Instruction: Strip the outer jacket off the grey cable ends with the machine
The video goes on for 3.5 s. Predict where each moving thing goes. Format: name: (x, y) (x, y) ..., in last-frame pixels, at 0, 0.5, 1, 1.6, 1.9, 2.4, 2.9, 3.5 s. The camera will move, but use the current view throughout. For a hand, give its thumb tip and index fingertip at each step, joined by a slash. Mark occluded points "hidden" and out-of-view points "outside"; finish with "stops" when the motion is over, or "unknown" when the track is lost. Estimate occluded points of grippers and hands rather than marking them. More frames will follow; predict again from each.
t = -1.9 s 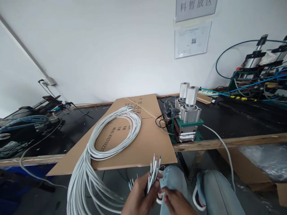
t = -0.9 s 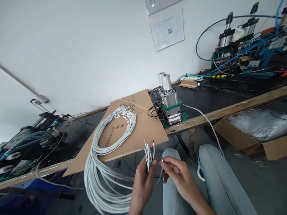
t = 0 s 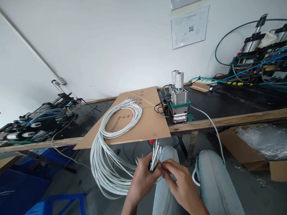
bundle of grey cables: (155, 158) (154, 158) (152, 156) (155, 155) (157, 154) (156, 154) stops
single grey cable: (161, 173) (160, 172) (158, 165) (161, 164) (163, 163) (163, 163) stops
left hand: (160, 167)/(159, 170) (160, 163)/(159, 170) (159, 163)/(158, 166) (158, 167)/(159, 166) (159, 166)/(160, 166) (161, 162)/(162, 164) (161, 163)/(160, 163) (162, 159)/(161, 162)
right hand: (162, 169)/(159, 175) (161, 166)/(160, 176) (159, 165)/(156, 170) (161, 165)/(160, 173) (165, 165)/(162, 171) (162, 163)/(162, 173) (162, 162)/(162, 172) (163, 159)/(162, 168)

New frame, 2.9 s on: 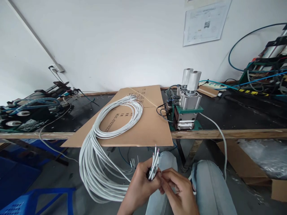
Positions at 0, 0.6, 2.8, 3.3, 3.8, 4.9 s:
bundle of grey cables: (154, 165) (153, 164) hidden hidden (183, 138) (150, 156)
single grey cable: (161, 177) (161, 176) (189, 129) (188, 128) (188, 128) (175, 161)
right hand: (161, 178)/(159, 189) (162, 175)/(160, 185) (198, 138)/(187, 129) (194, 136)/(187, 125) (194, 134)/(186, 125) (181, 166)/(174, 156)

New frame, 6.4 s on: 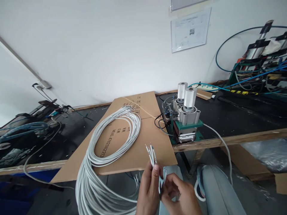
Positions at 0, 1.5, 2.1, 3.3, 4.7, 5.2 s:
bundle of grey cables: (153, 160) (157, 170) (159, 172) (159, 173) (156, 171) (158, 170)
single grey cable: (164, 182) (171, 191) (173, 195) (173, 195) (170, 188) (171, 186)
left hand: (157, 165)/(163, 173) (168, 184)/(167, 182) (165, 189)/(165, 184) (166, 193)/(169, 188) (170, 176)/(167, 185) (172, 173)/(167, 183)
right hand: (160, 186)/(164, 190) (169, 186)/(172, 196) (171, 186)/(172, 199) (173, 188)/(172, 197) (171, 184)/(169, 191) (173, 179)/(169, 185)

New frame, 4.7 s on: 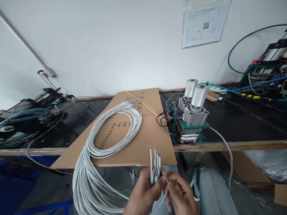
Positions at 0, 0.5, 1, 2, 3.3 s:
bundle of grey cables: (155, 169) (156, 168) (159, 166) (160, 164) hidden
single grey cable: (167, 188) (168, 186) (170, 184) (172, 184) (189, 155)
left hand: (168, 176)/(164, 184) (171, 173)/(164, 183) (172, 172)/(167, 180) (174, 175)/(170, 175) unknown
right hand: (169, 184)/(166, 190) (170, 179)/(166, 185) (173, 178)/(167, 186) (175, 176)/(170, 185) (193, 149)/(186, 153)

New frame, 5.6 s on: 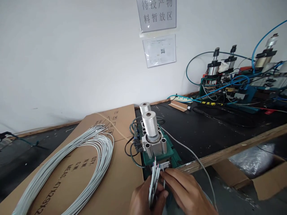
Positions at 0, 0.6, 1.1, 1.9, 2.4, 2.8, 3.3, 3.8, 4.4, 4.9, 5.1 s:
bundle of grey cables: (154, 182) (154, 182) (146, 195) outside outside outside outside outside outside outside outside
single grey cable: (164, 178) (164, 180) (166, 195) hidden hidden hidden hidden hidden hidden hidden hidden
left hand: (161, 191)/(160, 196) (162, 191)/(161, 196) (155, 197)/(156, 194) outside outside outside outside outside outside outside outside
right hand: (173, 188)/(161, 175) (172, 182)/(160, 175) (175, 207)/(163, 195) outside outside outside outside outside outside outside outside

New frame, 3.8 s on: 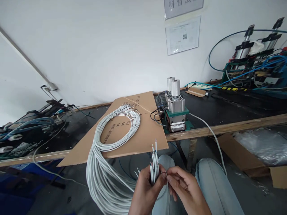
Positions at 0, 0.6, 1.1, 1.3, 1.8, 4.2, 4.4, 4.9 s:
bundle of grey cables: (154, 167) (156, 172) (157, 171) (154, 171) (152, 167) (170, 142) (172, 140) (171, 135)
single grey cable: (166, 182) (168, 191) (170, 189) (167, 185) (164, 178) (178, 135) (180, 134) (179, 130)
left hand: (167, 173)/(165, 178) (165, 186)/(166, 187) (164, 184)/(165, 187) (167, 178)/(164, 186) (164, 172)/(162, 179) (174, 147)/(174, 149) (178, 144)/(176, 148) (179, 139)/(174, 143)
right hand: (168, 175)/(165, 182) (167, 182)/(168, 196) (170, 184)/(169, 195) (169, 180)/(167, 191) (165, 176)/(162, 185) (185, 139)/(179, 133) (188, 140)/(179, 134) (188, 132)/(177, 128)

